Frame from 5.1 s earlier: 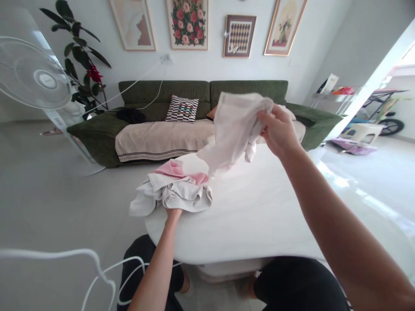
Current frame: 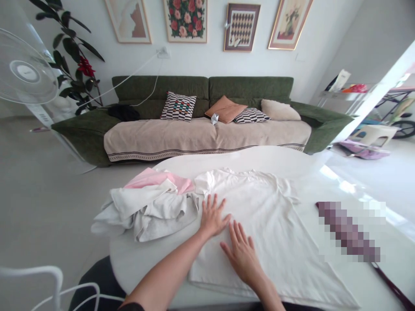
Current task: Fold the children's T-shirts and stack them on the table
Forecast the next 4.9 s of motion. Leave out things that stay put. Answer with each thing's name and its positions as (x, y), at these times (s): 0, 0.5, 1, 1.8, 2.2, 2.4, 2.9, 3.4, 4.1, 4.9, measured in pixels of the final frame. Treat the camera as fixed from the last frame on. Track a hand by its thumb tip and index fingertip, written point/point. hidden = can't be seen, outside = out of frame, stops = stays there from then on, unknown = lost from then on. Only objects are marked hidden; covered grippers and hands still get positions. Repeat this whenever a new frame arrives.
white T-shirt with pink rainbow print: (258, 225) (258, 225) (258, 225) (257, 234) (248, 235) (250, 235) (246, 235) (259, 232) stops
light grey T-shirt: (149, 212) (149, 212) (138, 215) stops
left hand: (229, 214)/(225, 198) (214, 254)/(211, 231) (195, 219)/(194, 206) (204, 177)/(201, 174) (197, 172)/(196, 173) (194, 175)/(195, 177) (191, 173)/(189, 174) (225, 165)/(223, 166) (232, 205)/(231, 192) (235, 203)/(233, 191)
right hand: (224, 237)/(230, 218) (211, 272)/(219, 242) (206, 285)/(212, 251) (210, 273)/(206, 276) (203, 282)/(190, 275) (210, 276)/(207, 276) (207, 284)/(199, 265) (244, 279)/(236, 273) (244, 292)/(238, 268) (238, 245)/(237, 225)

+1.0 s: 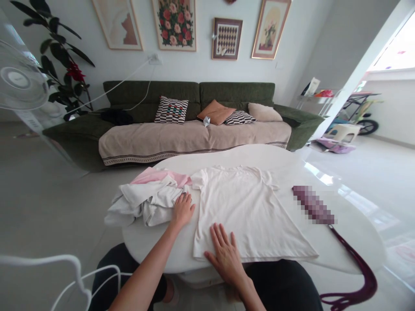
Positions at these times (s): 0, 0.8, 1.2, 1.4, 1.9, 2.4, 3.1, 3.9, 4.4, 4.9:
light grey T-shirt: (149, 203) (158, 192) stops
left hand: (195, 206)/(194, 196) (200, 173)/(198, 171) (194, 168)/(194, 169) (192, 171)/(193, 173) (189, 169)/(188, 171) (218, 162)/(216, 163) (226, 193)/(225, 184) (228, 192)/(226, 182) stops
right hand: (208, 252)/(212, 229) (210, 241)/(208, 243) (206, 245)/(196, 242) (211, 241)/(209, 241) (209, 248)/(202, 236) (236, 243)/(231, 241) (238, 254)/(233, 239) (231, 220)/(230, 206) (264, 183)/(269, 184) (259, 170)/(259, 172)

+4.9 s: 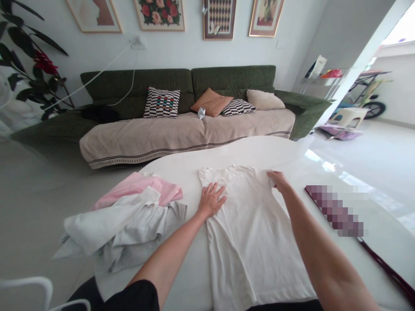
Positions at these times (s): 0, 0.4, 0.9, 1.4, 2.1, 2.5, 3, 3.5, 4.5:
white T-shirt with pink rainbow print: (252, 229) (238, 231) (239, 230) (242, 234) (238, 233) (239, 236) (239, 236) (241, 240) outside
left hand: (226, 198)/(225, 187) (226, 198)/(225, 187) (226, 199)/(225, 188) (227, 199)/(225, 188) (228, 201)/(225, 188) (239, 209)/(228, 193) outside/(232, 296) outside/(236, 294) outside
right hand: (266, 170)/(265, 171) (232, 182)/(231, 181) (233, 186)/(234, 181) (301, 268)/(291, 260) (252, 250)/(253, 225) (253, 251)/(253, 227) (268, 252)/(265, 231) (303, 287)/(305, 278) outside

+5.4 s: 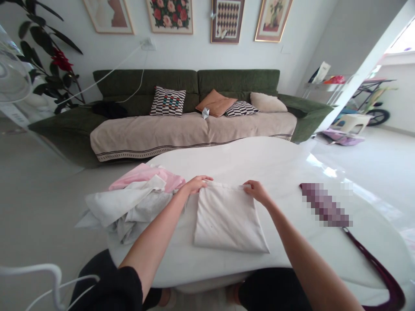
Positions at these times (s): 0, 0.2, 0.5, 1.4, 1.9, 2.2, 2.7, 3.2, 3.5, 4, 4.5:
white T-shirt with pink rainbow print: (228, 218) (228, 220) (229, 216) (229, 216) (236, 205) (233, 217) (234, 224) (240, 228) (240, 227) (237, 226) (235, 229)
left hand: (208, 187)/(213, 181) (206, 189)/(209, 184) (207, 183)/(207, 180) (208, 244)/(210, 226) (205, 240)/(203, 220) (204, 239)/(203, 220) (218, 227)/(209, 208) (224, 237)/(213, 211) unknown
right hand: (245, 189)/(244, 188) (247, 193)/(246, 188) (253, 185)/(253, 186) (251, 212)/(237, 207) (247, 203)/(245, 193) (244, 228)/(244, 223) (271, 228)/(274, 237) (264, 213)/(266, 222) (260, 207)/(261, 211) (250, 190)/(250, 186) (245, 220)/(248, 206)

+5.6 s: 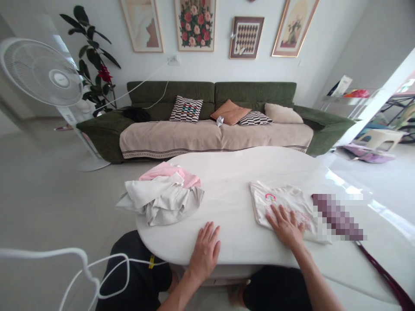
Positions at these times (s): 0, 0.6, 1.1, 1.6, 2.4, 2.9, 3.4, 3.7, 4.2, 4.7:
white T-shirt with pink rainbow print: (285, 210) (288, 202) stops
light grey T-shirt: (162, 199) (162, 199) (162, 199) (165, 199) (204, 199) (228, 186) (231, 202) (231, 209) (226, 203) (222, 210)
bunch of pink and navy-striped white shirts: (170, 175) (170, 175) (170, 175) (170, 175) (170, 175) (170, 175) (170, 175) (170, 175) (170, 175) (154, 198)
left hand: (219, 243)/(221, 228) (220, 244)/(222, 231) (211, 229)/(215, 221) (178, 177)/(183, 174) (182, 182)/(184, 179) (151, 160)/(155, 157) (216, 113)/(219, 108) (229, 185)/(229, 173) (205, 233)/(203, 216) (184, 204)/(185, 195)
right hand: (268, 217)/(273, 207) (275, 209)/(280, 200) (266, 245)/(267, 233) (267, 244)/(267, 232) (231, 223)/(232, 209) (314, 161)/(312, 159) unknown

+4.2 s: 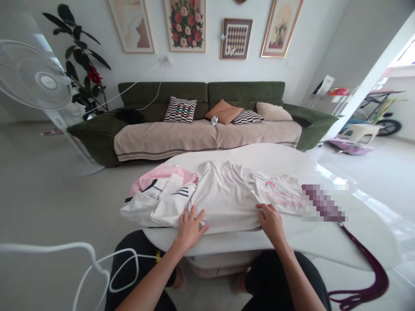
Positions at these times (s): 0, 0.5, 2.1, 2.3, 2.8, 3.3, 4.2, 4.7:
light grey T-shirt: (226, 197) (222, 204) (222, 204) (222, 204) (222, 204) (226, 209) (228, 214) (223, 210)
bunch of pink and navy-striped white shirts: (159, 196) (156, 197) hidden (170, 165) (175, 180) stops
left hand: (208, 226)/(204, 211) (186, 201)/(186, 193) unknown
right hand: (261, 216)/(255, 210) (231, 221)/(229, 209) unknown

